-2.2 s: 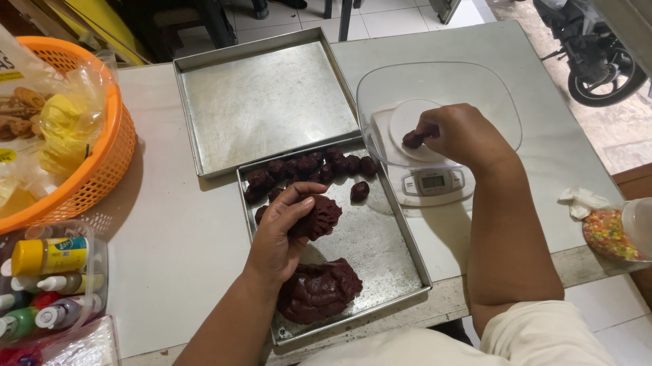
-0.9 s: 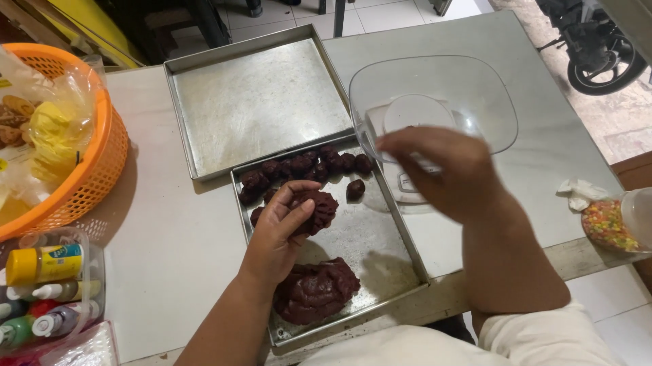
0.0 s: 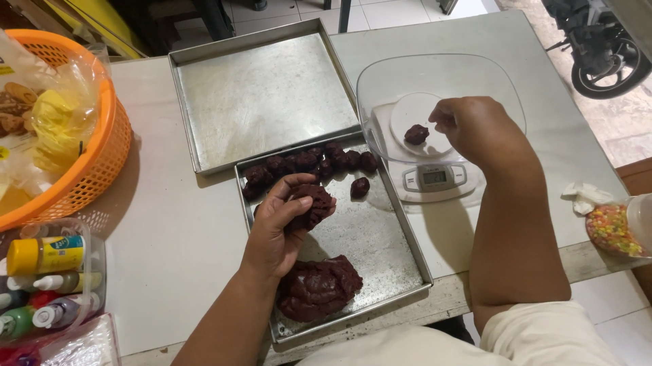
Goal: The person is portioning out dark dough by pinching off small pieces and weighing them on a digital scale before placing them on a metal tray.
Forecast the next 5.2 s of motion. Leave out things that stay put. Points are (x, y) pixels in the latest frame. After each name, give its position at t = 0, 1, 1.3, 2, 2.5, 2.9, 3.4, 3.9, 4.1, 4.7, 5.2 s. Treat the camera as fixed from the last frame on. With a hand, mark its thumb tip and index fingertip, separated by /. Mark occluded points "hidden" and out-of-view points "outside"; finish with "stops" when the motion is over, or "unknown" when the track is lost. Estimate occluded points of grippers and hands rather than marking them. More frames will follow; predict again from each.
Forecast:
hand-sized lump of dark dough: (311, 204) (319, 209) (320, 213) (309, 204) (268, 190) (259, 187) (257, 188) (282, 192) (305, 201) (308, 206) (318, 208)
small dark dough ball: (416, 134) (416, 134) (416, 134) (416, 134) (411, 120) (361, 161) (333, 188) (339, 181) stops
left hand: (310, 200)/(311, 180) (317, 204)/(320, 180) (310, 193)/(328, 181) (310, 195)/(309, 177) (257, 178)/(255, 166) (244, 174)/(243, 164) (240, 173)/(240, 163) (273, 179)/(277, 164) (302, 193)/(302, 171) (322, 205)/(323, 177) (323, 206)/(322, 177)
right hand: (446, 119)/(434, 126) (421, 120)/(410, 114) (334, 201)/(320, 203) (445, 123)/(430, 113) (411, 133)/(405, 110) (366, 170)/(354, 149) (329, 203)/(322, 176) (328, 178)/(322, 160) (309, 235)/(290, 183) (322, 211)/(318, 201) (327, 219)/(312, 202)

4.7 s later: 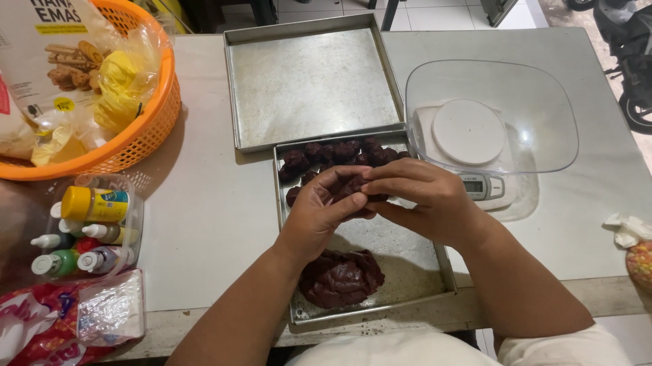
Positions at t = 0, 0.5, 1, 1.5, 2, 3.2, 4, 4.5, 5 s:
small dark dough ball: hidden hidden (391, 196) (411, 164) (474, 119) (476, 141) stops
left hand: (366, 196)/(368, 168) (367, 197)/(367, 169) (371, 205)/(370, 185) (354, 198)/(361, 178) (353, 197)/(357, 181) (355, 197)/(357, 181) (355, 197)/(358, 182) (356, 197)/(358, 181) (360, 194)/(364, 178)
right hand: (366, 201)/(365, 190) (370, 209)/(361, 190) (376, 204)/(374, 193) (423, 161)/(406, 147) (476, 122)/(475, 108) (564, 80)/(562, 81) (545, 114)/(523, 100) (538, 117)/(516, 109) (399, 200)/(392, 183)

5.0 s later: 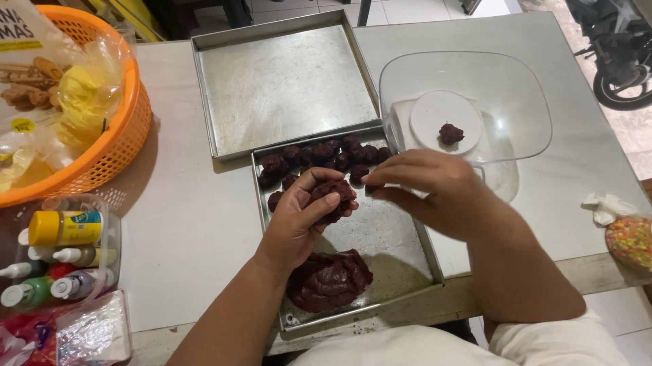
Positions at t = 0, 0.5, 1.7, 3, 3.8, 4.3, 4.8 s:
hand-sized lump of dark dough: (332, 199) (332, 205) (324, 201) (324, 202) (297, 186) (262, 173) (273, 176)
small dark dough ball: (450, 134) (450, 134) (450, 134) (450, 134) (451, 133) (363, 168) (340, 180)
left hand: (337, 197)/(341, 179) (342, 204)/(342, 186) (331, 198)/(332, 183) (331, 198)/(332, 183) (302, 179)/(300, 164) (252, 159)/(249, 146) (267, 162)/(262, 149)
right hand: (375, 200)/(367, 184) (352, 204)/(346, 200) (541, 90)/(525, 77) (495, 107)/(484, 105) (446, 143)/(445, 126) (370, 175)/(359, 168) (337, 188)/(329, 174)

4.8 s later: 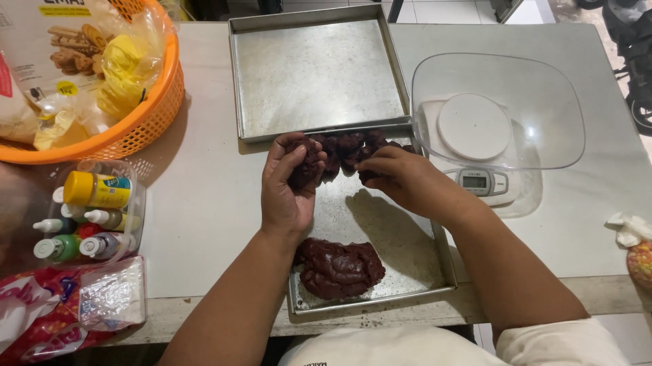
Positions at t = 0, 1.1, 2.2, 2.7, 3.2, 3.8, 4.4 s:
hand-sized lump of dark dough: (305, 164) (353, 182) (355, 182) (350, 178) stops
small oblong dark dough piece: hidden hidden (394, 160) (418, 158) (427, 151) (500, 113) (484, 141)
left hand: (301, 149)/(297, 136) (368, 187)/(366, 159) (360, 178)/(369, 159) (353, 173)/(360, 154) (351, 171)/(357, 153) (352, 173)/(356, 157) (352, 173)/(356, 159)
right hand: (365, 182)/(358, 168) (363, 200)/(354, 168) (406, 155)/(384, 142) (423, 145)/(417, 142) (431, 139)/(425, 123) (487, 127)/(496, 101) (489, 119)/(501, 109)

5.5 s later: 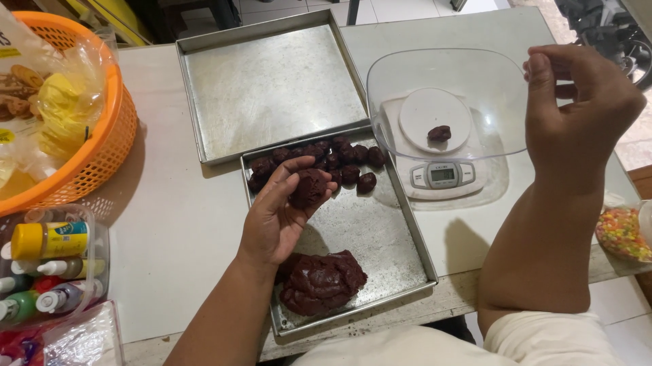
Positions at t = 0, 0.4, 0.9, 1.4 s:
hand-sized lump of dark dough: (307, 188) (328, 194) (327, 203) (326, 200)
left hand: (297, 177)/(310, 162) (328, 201)/(331, 174) (338, 206)/(341, 182) (329, 201)/(335, 184)
right hand: (537, 54)/(534, 50) (469, 107)/(468, 96) (344, 202)/(335, 195) (349, 188)/(344, 175)

